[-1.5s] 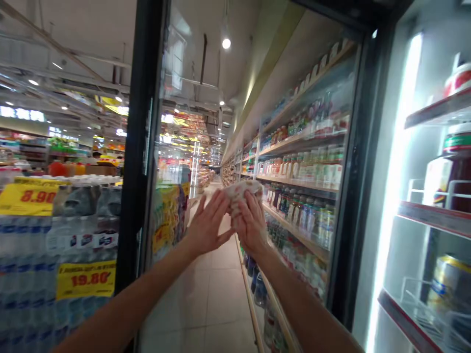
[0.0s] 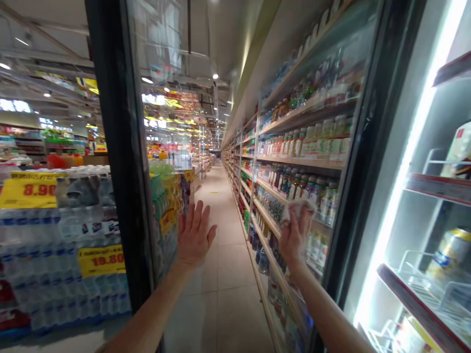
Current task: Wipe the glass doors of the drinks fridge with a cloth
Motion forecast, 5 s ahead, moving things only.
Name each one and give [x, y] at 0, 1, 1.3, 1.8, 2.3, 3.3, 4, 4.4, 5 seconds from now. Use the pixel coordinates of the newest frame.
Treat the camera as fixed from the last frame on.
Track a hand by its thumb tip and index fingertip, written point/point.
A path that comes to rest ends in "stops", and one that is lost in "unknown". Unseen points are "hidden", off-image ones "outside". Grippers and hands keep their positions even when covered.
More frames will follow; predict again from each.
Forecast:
white cleaning cloth: [299, 213] [309, 233] [297, 229] [276, 232] [292, 226] [316, 189] [265, 165] [341, 163] [256, 148]
right hand: [286, 227]/[289, 211] [294, 239]/[293, 231] [289, 239]/[290, 226] [268, 246]/[261, 233] [278, 239]/[277, 225] [299, 198]/[302, 183] [255, 181]/[251, 165] [317, 160]/[324, 147] [244, 169]/[238, 153]

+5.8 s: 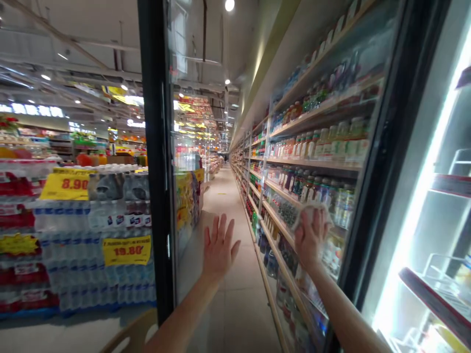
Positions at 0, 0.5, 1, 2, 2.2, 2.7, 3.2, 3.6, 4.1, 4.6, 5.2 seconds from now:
white cleaning cloth: [313, 217] [313, 236] [314, 249] [332, 242] [282, 238] [256, 234] [247, 251] [239, 219] [240, 235] [237, 230] [199, 189]
left hand: [234, 237]/[231, 219] [239, 247]/[233, 229] [238, 247]/[232, 229] [239, 247]/[233, 228] [238, 246]/[233, 229] [277, 253]/[280, 235] [257, 277]/[262, 260] [255, 250]/[266, 240] [246, 255]/[258, 246] [238, 241]/[252, 234] [219, 221]/[229, 207]
right hand: [295, 228]/[295, 213] [295, 248]/[295, 233] [293, 259]/[292, 245] [314, 247]/[320, 232] [279, 250]/[274, 236] [300, 232]/[302, 212] [299, 227]/[302, 210] [298, 227]/[301, 209] stops

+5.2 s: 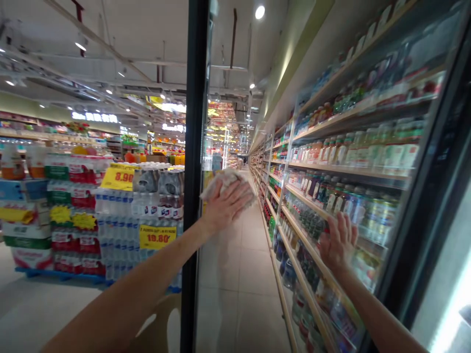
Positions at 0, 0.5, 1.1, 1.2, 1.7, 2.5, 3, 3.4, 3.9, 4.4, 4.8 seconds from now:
white cleaning cloth: [227, 186] [251, 186] [282, 219] [277, 199] [263, 167] [256, 184] [257, 185] [257, 181] [232, 168] [233, 162] [252, 154]
left hand: [243, 218]/[253, 207] [266, 221]/[279, 211] [281, 236]/[297, 235] [281, 220]/[294, 216] [279, 195]/[287, 180] [270, 204]/[279, 190] [268, 202]/[277, 188] [268, 196]/[275, 181] [257, 189]/[260, 173] [260, 183]/[263, 168] [270, 178]/[278, 164]

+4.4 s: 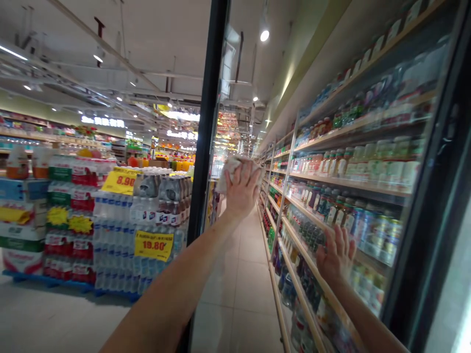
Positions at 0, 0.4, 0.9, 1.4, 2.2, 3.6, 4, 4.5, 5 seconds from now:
white cleaning cloth: [238, 172] [257, 165] [237, 154] [244, 158] [258, 162] [260, 201] [314, 182] [347, 184] [330, 182]
left hand: [263, 194]/[267, 179] [274, 189]/[282, 176] [266, 175]/[268, 158] [268, 175]/[269, 159] [277, 191]/[287, 178] [260, 193]/[260, 172] [252, 204]/[257, 187] [250, 203]/[255, 186] [249, 201]/[256, 184]
right hand: [320, 245]/[328, 229] [322, 246]/[330, 230] [322, 246]/[329, 230] [322, 246]/[330, 231] [322, 245]/[330, 231] [259, 200]/[267, 180] [290, 192]/[291, 173] [327, 190]/[342, 169] [316, 194]/[322, 175]

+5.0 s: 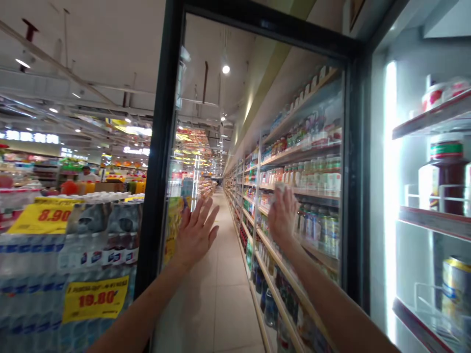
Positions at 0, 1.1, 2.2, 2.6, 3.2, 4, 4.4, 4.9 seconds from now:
white cleaning cloth: [283, 196] [266, 243] [289, 245] [194, 303] [287, 285] [251, 323] [240, 335] outside
left hand: [214, 224]/[220, 206] [215, 251]/[217, 234] [207, 297]/[211, 282] [179, 318]/[177, 298] [204, 322]/[197, 305] [202, 346]/[194, 320] [202, 349]/[194, 325] outside/[192, 348]
right hand: [275, 208]/[277, 191] [269, 253]/[263, 237] [269, 253]/[273, 237] [199, 297]/[188, 285] [276, 293]/[280, 276] [263, 337]/[257, 317] [247, 348]/[241, 330] outside/[266, 346]

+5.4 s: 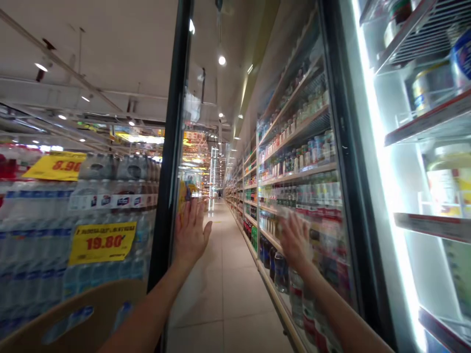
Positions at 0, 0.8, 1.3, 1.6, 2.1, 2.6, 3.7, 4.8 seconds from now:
white cleaning cloth: [290, 220] [276, 214] [251, 230] [323, 217] [331, 218] [282, 218] [191, 192] [240, 251]
left hand: [209, 221]/[204, 202] [209, 222]/[204, 203] [210, 223]/[204, 203] [210, 223]/[204, 204] [212, 223]/[205, 203] [245, 232]/[246, 213] [211, 208]/[208, 191] [231, 249]/[245, 237]
right hand: [286, 231]/[283, 216] [277, 231]/[274, 217] [259, 238]/[252, 224] [304, 219]/[312, 205] [317, 226]/[324, 211] [288, 223]/[291, 205] [276, 231]/[278, 214] [274, 232]/[277, 215]

